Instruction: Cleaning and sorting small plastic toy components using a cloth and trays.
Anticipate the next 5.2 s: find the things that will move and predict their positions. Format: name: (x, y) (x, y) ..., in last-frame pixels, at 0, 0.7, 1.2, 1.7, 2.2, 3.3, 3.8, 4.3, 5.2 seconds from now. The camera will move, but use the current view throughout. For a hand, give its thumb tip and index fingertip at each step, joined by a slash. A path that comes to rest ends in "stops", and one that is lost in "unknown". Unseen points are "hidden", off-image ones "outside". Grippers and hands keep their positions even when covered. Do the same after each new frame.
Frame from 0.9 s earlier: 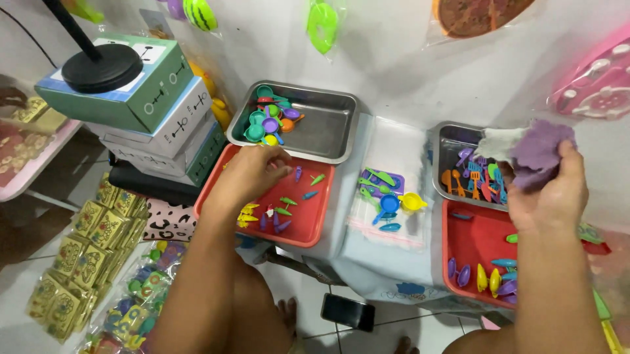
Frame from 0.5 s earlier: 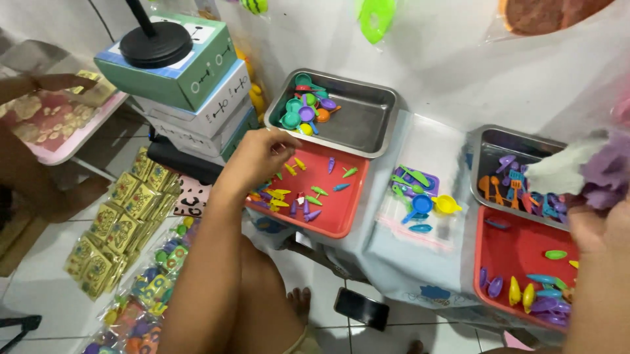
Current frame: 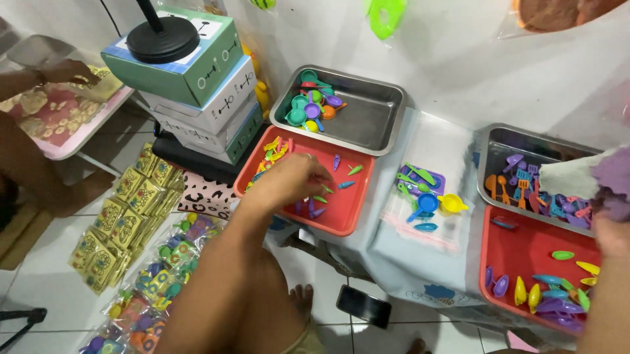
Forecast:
purple and grey cloth: (597, 178) (604, 175) (509, 166) (489, 158) (487, 178) (484, 181) (479, 189) (465, 179) (501, 181)
small green plastic toy pieces: (323, 195) (405, 179) (488, 163) (475, 155) (476, 162) (476, 165) (474, 157) (457, 153) (469, 155)
left hand: (321, 193)/(325, 183) (354, 171)/(356, 162) (477, 158)/(469, 149) (472, 166)/(469, 152) (475, 171)/(475, 156) (470, 159)/(470, 153) (474, 169)/(470, 154) (464, 163)/(466, 139) (461, 162)/(462, 152)
right hand: (606, 204)/(613, 203) outside (564, 163)/(537, 150) (481, 171)/(490, 153) (485, 173)/(483, 158) (505, 161)/(498, 158) (486, 167)/(487, 161) (483, 167)/(482, 158) (519, 162)/(516, 165)

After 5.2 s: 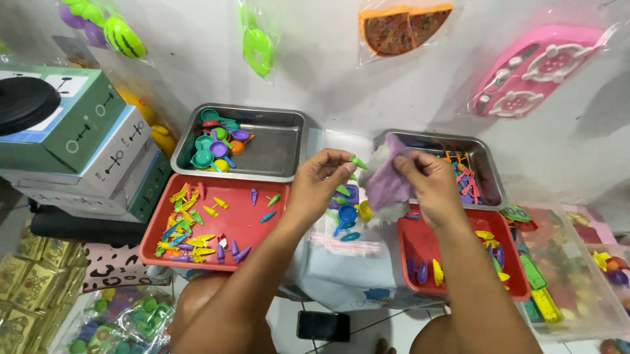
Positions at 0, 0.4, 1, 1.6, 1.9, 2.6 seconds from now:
purple and grey cloth: (388, 179) (421, 171) (381, 191) (379, 191) (374, 193) (375, 185)
small green plastic toy pieces: (357, 163) (355, 192) hidden hidden hidden hidden
left hand: (353, 170)/(353, 161) (348, 197)/(352, 191) (373, 184)/(360, 153) (352, 174)/(352, 177) (342, 167)/(349, 172) (339, 165)/(353, 165)
right hand: (396, 160)/(395, 163) (444, 149)/(443, 155) (417, 169)/(373, 164) (405, 155)/(391, 177) (396, 171)/(391, 177) (417, 176)/(408, 158)

